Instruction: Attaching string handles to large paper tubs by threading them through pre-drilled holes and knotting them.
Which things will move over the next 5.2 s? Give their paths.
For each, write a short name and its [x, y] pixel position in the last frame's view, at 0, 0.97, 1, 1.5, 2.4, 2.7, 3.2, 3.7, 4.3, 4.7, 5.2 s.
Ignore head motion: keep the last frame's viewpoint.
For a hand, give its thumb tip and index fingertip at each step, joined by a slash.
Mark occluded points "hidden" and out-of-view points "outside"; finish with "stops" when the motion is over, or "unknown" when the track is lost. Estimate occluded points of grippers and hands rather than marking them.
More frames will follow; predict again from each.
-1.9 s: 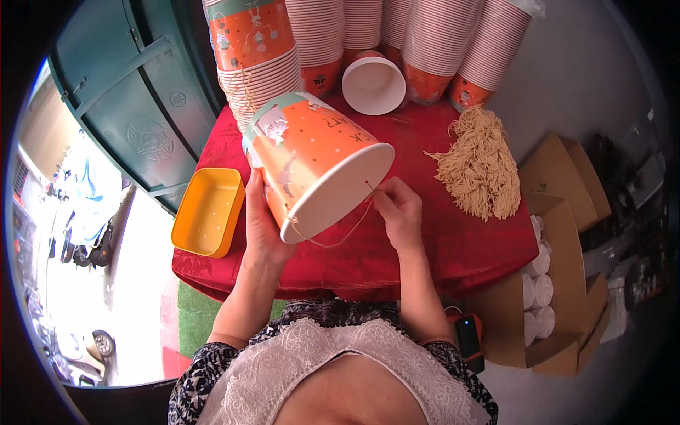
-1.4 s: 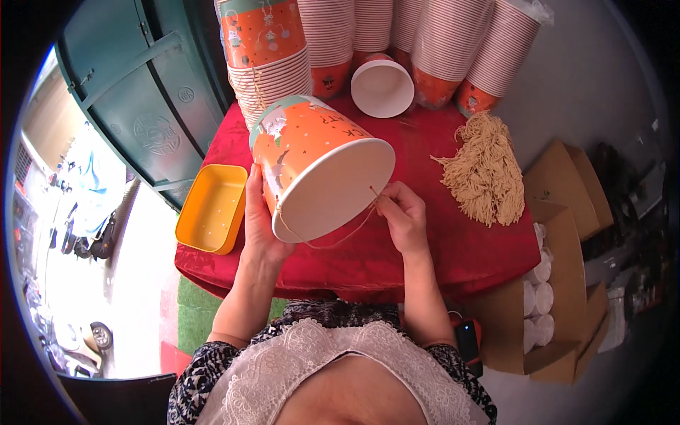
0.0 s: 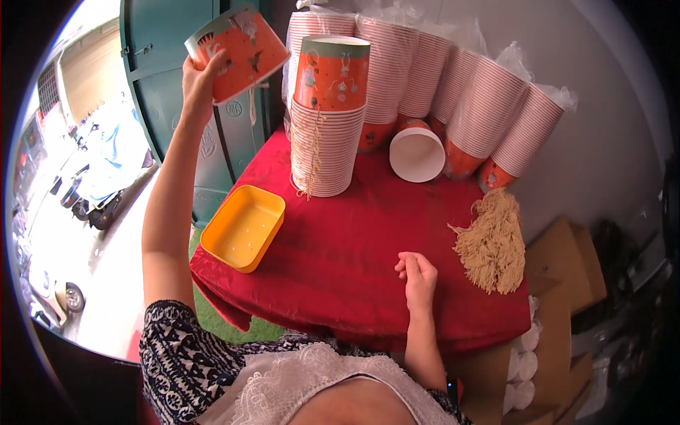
orange paper tub with string handle: [238, 55] [331, 30] [332, 33] [335, 53] [335, 65] [335, 68] [335, 70] stops
left hand: [223, 54]/[203, 52] [309, 24]/[313, 17] [311, 26]/[315, 18] [320, 48]/[322, 32] [322, 62]/[324, 40] [323, 66]/[322, 41] [323, 69]/[321, 44] [324, 70]/[322, 45] [306, 38]/[301, 24] [375, 19]/[354, 25] [381, 36]/[361, 33]
right hand: [408, 256]/[399, 256] [398, 266]/[391, 266] stops

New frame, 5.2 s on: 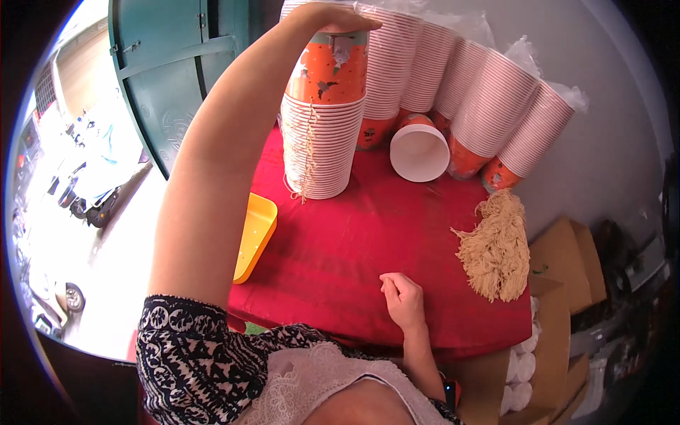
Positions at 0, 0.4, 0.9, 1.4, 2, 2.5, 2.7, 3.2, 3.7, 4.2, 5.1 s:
orange paper tub: [420, 153] [420, 153] [420, 153] [420, 153] [420, 153] [417, 151] [419, 153] [422, 179] [422, 181] [421, 178] [418, 176]
short stack of orange paper tubs: [416, 121] [416, 121] [416, 121] [416, 121] [416, 121] [416, 121] [416, 121] [418, 144] [422, 146] [421, 144] [419, 141]
left hand: [382, 24]/[360, 22] [382, 34]/[364, 24] [376, 29]/[362, 29] [420, 123]/[418, 107] [383, 242]/[379, 241] [386, 249]/[383, 248] stops
right hand: [388, 279]/[384, 277] [387, 280]/[383, 278] [384, 280]/[382, 277] [379, 278]/[379, 276] [424, 227]/[430, 212] [431, 165]/[440, 156] [437, 159]/[441, 153] [452, 175]/[452, 171] [449, 186]/[458, 191] [449, 187]/[454, 190] [441, 196]/[442, 190]

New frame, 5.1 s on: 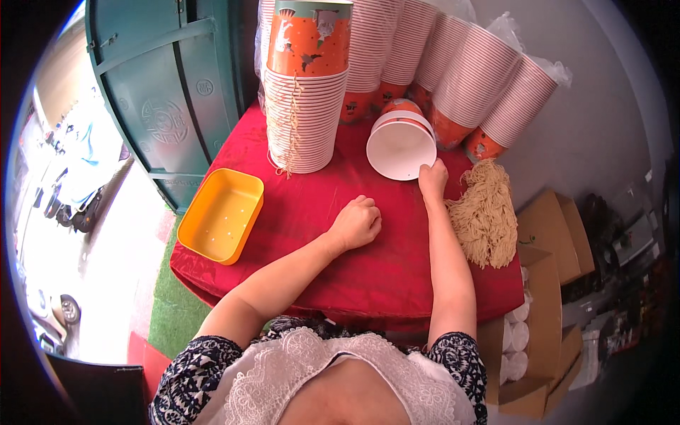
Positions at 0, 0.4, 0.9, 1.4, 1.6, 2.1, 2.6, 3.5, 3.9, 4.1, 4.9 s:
orange paper tub: [402, 148] [411, 159] [405, 179] [380, 179] [375, 183] [367, 198] stops
short stack of orange paper tubs: [402, 109] [402, 134] stops
left hand: [375, 222]/[374, 220] [374, 218]/[371, 217] [354, 187]/[352, 176] [338, 184]/[330, 149] [327, 171]/[335, 153] [302, 158]/[326, 162] [306, 157]/[328, 164] stops
right hand: [425, 166]/[426, 160] [431, 176]/[428, 170] [430, 183]/[426, 177] [419, 182]/[414, 196] [421, 180]/[410, 198] [456, 189]/[450, 199] [460, 202]/[455, 200] [452, 200]/[453, 199] [448, 210]/[449, 209] [484, 213]/[484, 211] [470, 221]/[468, 217]

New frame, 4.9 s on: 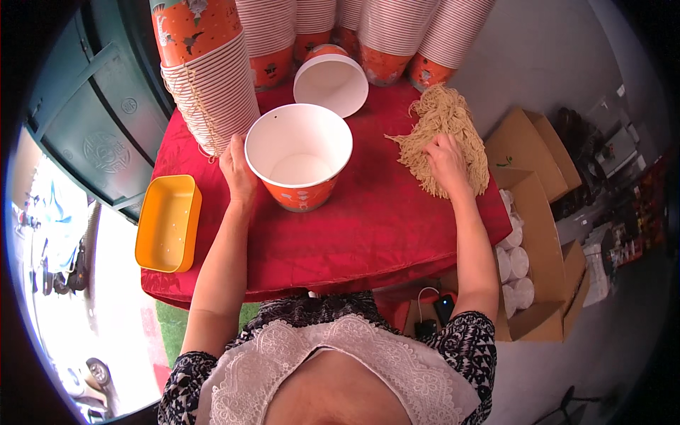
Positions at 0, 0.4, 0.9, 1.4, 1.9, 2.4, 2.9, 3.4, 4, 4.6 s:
tan string: hidden hidden [396, 207] [375, 240] [356, 252] [350, 246] [352, 242] [351, 239] [380, 235] [384, 229]
left hand: [233, 135]/[255, 140] [235, 134]/[256, 142] [218, 130]/[242, 128] [282, 259]/[280, 237] [277, 295]/[275, 285] [285, 300]/[286, 291] [283, 297]/[287, 287] [290, 296]/[287, 289] [291, 259]/[289, 277] [278, 242]/[278, 249]
right hand: [431, 154]/[427, 150] [425, 161]/[425, 158] [356, 235]/[359, 236] [310, 287]/[315, 286] [291, 313]/[297, 314] [293, 313]/[298, 310] [293, 313]/[298, 308] [292, 307]/[297, 302] [304, 273]/[306, 274] [305, 250]/[310, 253]

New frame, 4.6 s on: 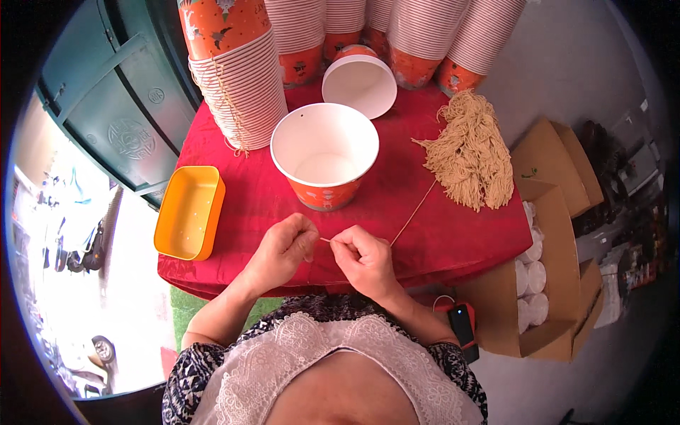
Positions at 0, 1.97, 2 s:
tan string: [405, 226] [379, 250] [380, 249]
left hand: [312, 234]/[312, 241] [350, 201]/[339, 200] [347, 195]/[337, 195]
right hand: [336, 242]/[340, 244] [362, 182]/[357, 204] [359, 179]/[355, 201]

